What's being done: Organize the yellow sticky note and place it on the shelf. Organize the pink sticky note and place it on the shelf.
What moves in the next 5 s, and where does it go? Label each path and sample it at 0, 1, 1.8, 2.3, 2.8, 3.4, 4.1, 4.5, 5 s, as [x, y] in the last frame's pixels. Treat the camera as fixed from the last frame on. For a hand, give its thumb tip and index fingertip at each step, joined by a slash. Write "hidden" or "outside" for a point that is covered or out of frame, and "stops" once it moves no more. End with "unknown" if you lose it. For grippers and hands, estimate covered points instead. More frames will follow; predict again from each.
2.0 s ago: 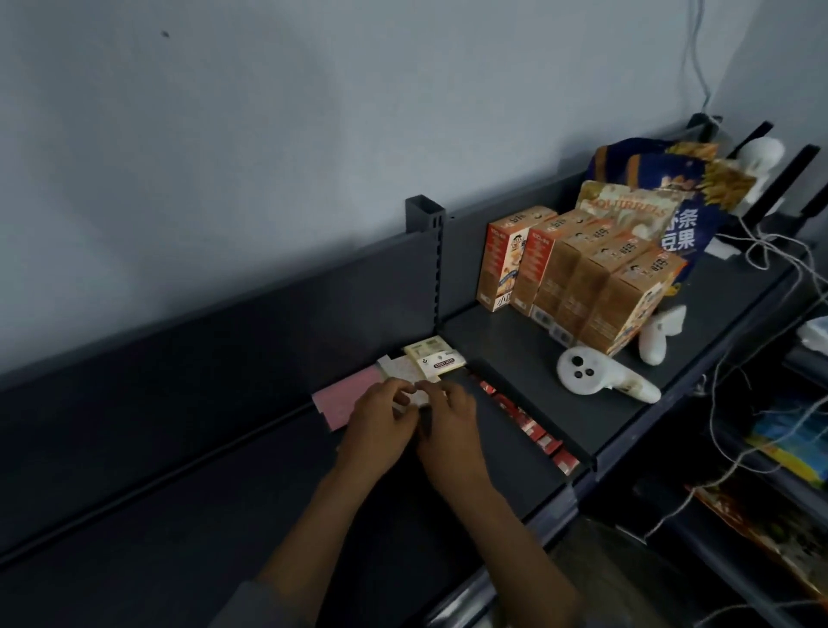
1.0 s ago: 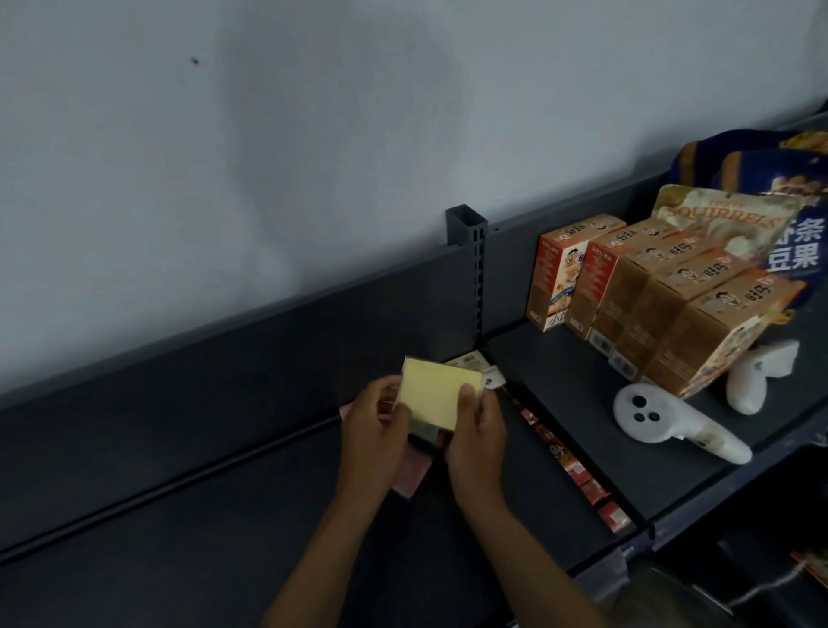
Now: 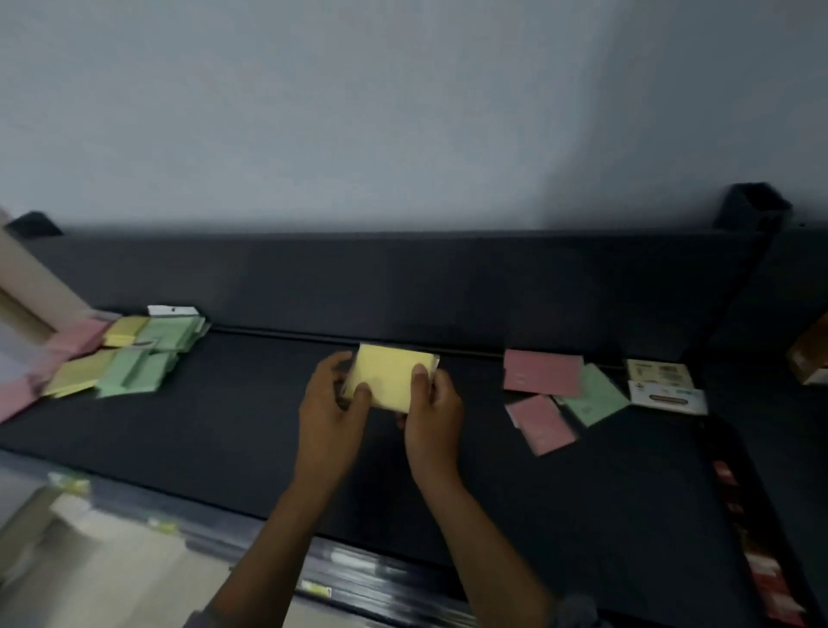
rectangular yellow sticky note pack: [392, 377] [90, 457] outside outside [37, 383] [96, 366] [97, 374] stops
left hand: [360, 386]/[350, 354] [7, 491]/outside outside outside outside [33, 375]/[40, 366] [63, 370]/[75, 361] [101, 399]/[111, 388] [139, 478]/[156, 462]
right hand: [420, 367]/[410, 390] [74, 448]/[64, 467] outside outside [14, 372]/[44, 361] [54, 373]/[86, 343] [94, 388]/[100, 380] [113, 434]/[122, 422] [140, 515]/[165, 501]

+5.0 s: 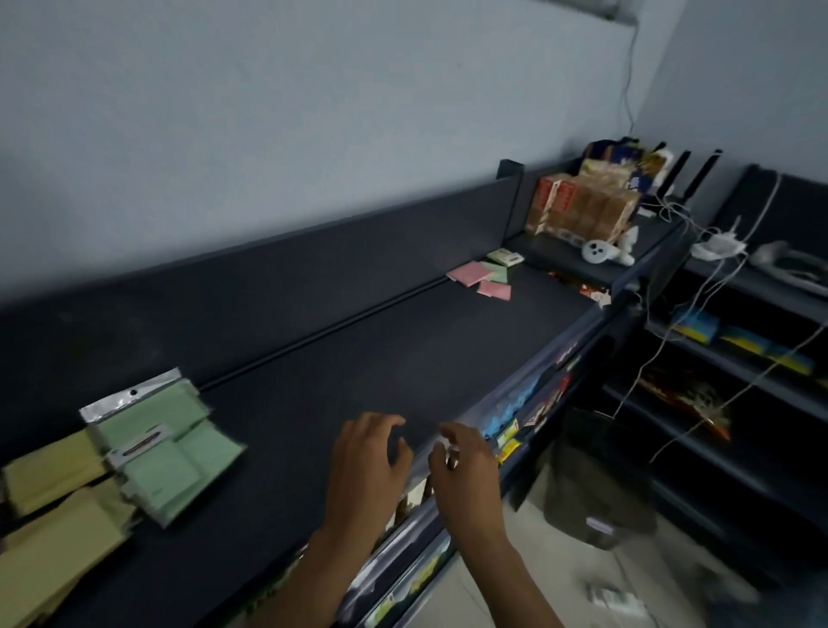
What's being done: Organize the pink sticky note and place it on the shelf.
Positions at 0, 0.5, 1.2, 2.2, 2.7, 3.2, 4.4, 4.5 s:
small pink sticky note pack: [494, 290] [494, 290] [494, 290] [497, 289] [502, 294] [538, 283] stops
left hand: [401, 439]/[401, 419] [497, 397]/[492, 380] [573, 352]/[555, 342] [506, 290]/[496, 274] [497, 281]/[497, 273] [534, 267]/[538, 263] [539, 265]/[539, 258] [533, 269]/[537, 264]
right hand: [441, 440]/[440, 422] [524, 397]/[525, 378] [583, 380]/[577, 354] [513, 293]/[508, 279] [511, 292]/[509, 284] [552, 272]/[551, 284] [555, 260]/[554, 272] [548, 264]/[547, 276]

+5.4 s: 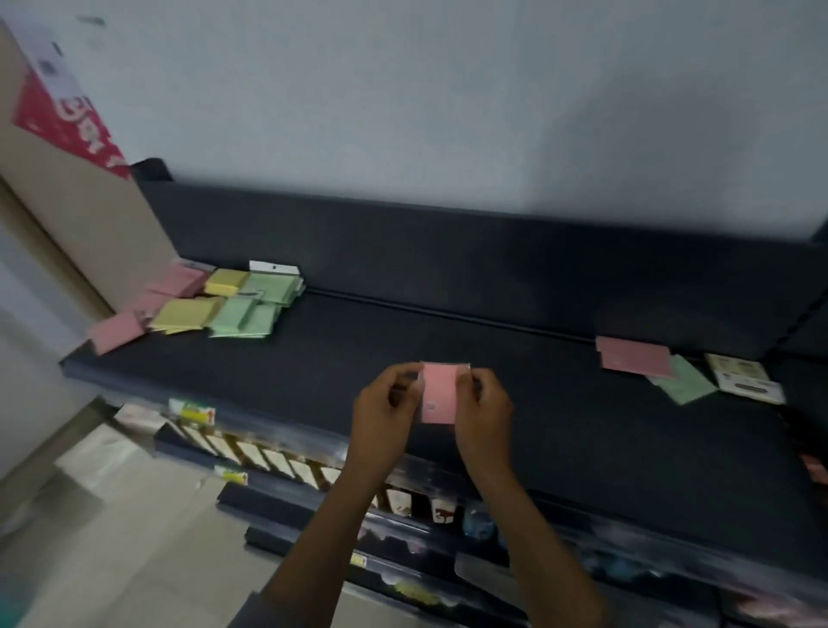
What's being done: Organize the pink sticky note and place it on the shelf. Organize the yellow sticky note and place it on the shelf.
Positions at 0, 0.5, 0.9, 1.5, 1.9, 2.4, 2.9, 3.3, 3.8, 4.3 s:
small pink sticky note pack: [441, 392] [239, 377] [111, 381] [53, 344] [72, 314] [134, 300] stops
left hand: [415, 383]/[422, 369] [202, 372]/[210, 356] [71, 384]/[77, 360] [16, 357]/[20, 329] [41, 298]/[61, 300] [112, 286]/[128, 288] [113, 291]/[118, 292] [130, 294]/[135, 286] [164, 281]/[176, 279] [246, 314]/[262, 317]
right hand: [466, 372]/[456, 385] [252, 361]/[247, 366] [117, 375]/[117, 375] [65, 338]/[69, 343] [70, 301]/[79, 287] [129, 299]/[136, 309] [130, 301]/[140, 295] [111, 286]/[113, 285] [178, 286]/[185, 281] [260, 325]/[262, 320]

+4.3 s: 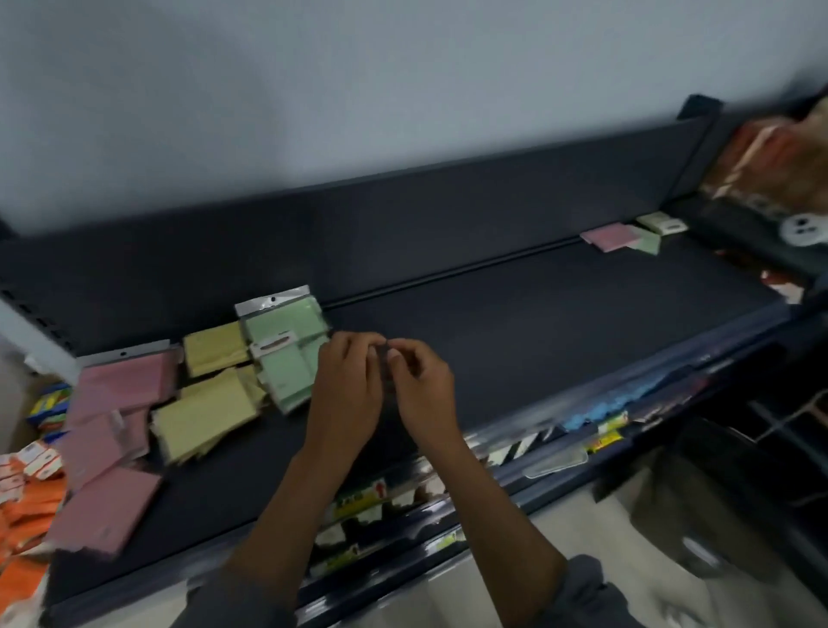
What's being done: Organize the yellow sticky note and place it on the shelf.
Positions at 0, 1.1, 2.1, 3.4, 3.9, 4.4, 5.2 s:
square yellow sticky note pack: [661, 223] [661, 223] [661, 223] [663, 223] [689, 200] [688, 219] [651, 236]
left hand: [369, 349]/[379, 344] [730, 340]/[736, 341] [801, 267]/[804, 269] [676, 227]/[673, 225] [696, 184]/[695, 183] [693, 202]/[687, 201] [657, 228]/[653, 217]
right hand: [395, 351]/[386, 346] [750, 354]/[737, 342] [809, 277]/[801, 268] [709, 235]/[700, 229] [702, 213]/[707, 206] [704, 211]/[705, 209] [673, 230]/[673, 226]

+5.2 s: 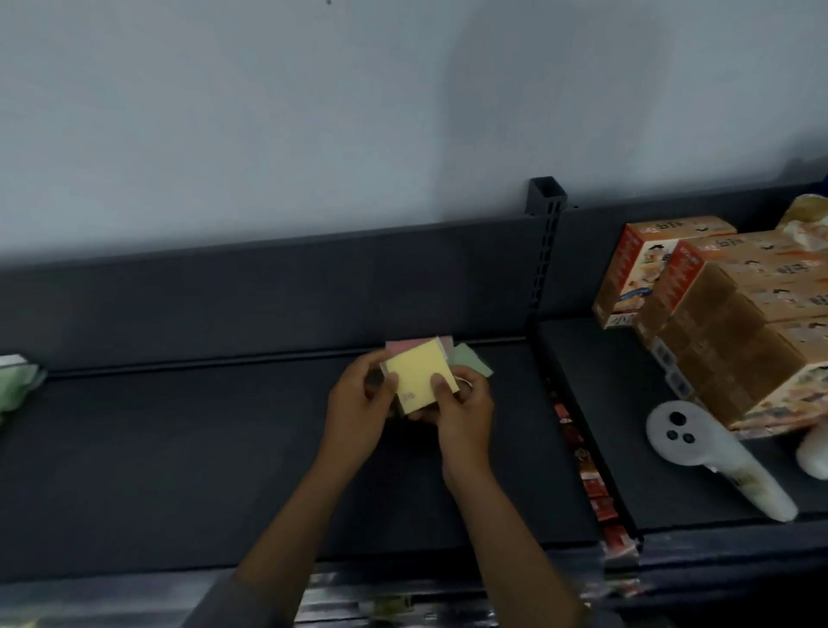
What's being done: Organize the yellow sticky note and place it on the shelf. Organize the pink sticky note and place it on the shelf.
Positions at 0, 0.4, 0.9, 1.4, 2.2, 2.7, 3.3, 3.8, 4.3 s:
square yellow sticky note pack: [422, 375] [303, 424] [173, 489] outside outside outside outside outside outside
left hand: [390, 374]/[392, 355] [268, 432]/[263, 403] [110, 518]/[106, 481] outside outside outside outside outside outside
right hand: [437, 378]/[447, 371] [306, 441]/[334, 389] [170, 505]/[186, 453] outside outside outside outside outside outside

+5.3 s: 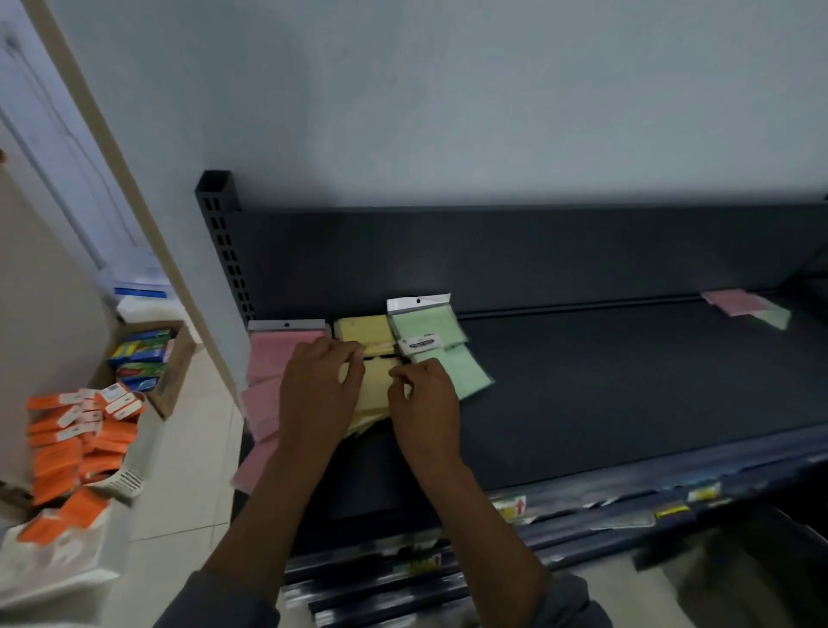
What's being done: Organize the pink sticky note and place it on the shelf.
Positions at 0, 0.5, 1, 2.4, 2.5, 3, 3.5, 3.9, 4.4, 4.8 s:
square yellow sticky note pack: [374, 385] [339, 385] [339, 385] hidden hidden hidden hidden hidden hidden hidden
large pink sticky note pack: [735, 302] [735, 302] [735, 302] [735, 302] [735, 302] [742, 299] [786, 267] [797, 290] [795, 283] [771, 293]
left hand: [355, 355]/[357, 352] [514, 346]/[513, 334] [697, 376]/[697, 351] outside/[827, 321] [817, 334]/[816, 320] [763, 318]/[751, 299] [792, 259]/[790, 256] [796, 286]/[788, 251] [800, 261]/[807, 267] [787, 271]/[765, 262]
right hand: [400, 380]/[392, 370] [542, 374]/[533, 366] [716, 392]/[715, 374] outside outside [798, 309]/[799, 298] [806, 299]/[803, 297] [825, 293]/[822, 287] outside/[820, 274] [805, 286]/[796, 276]

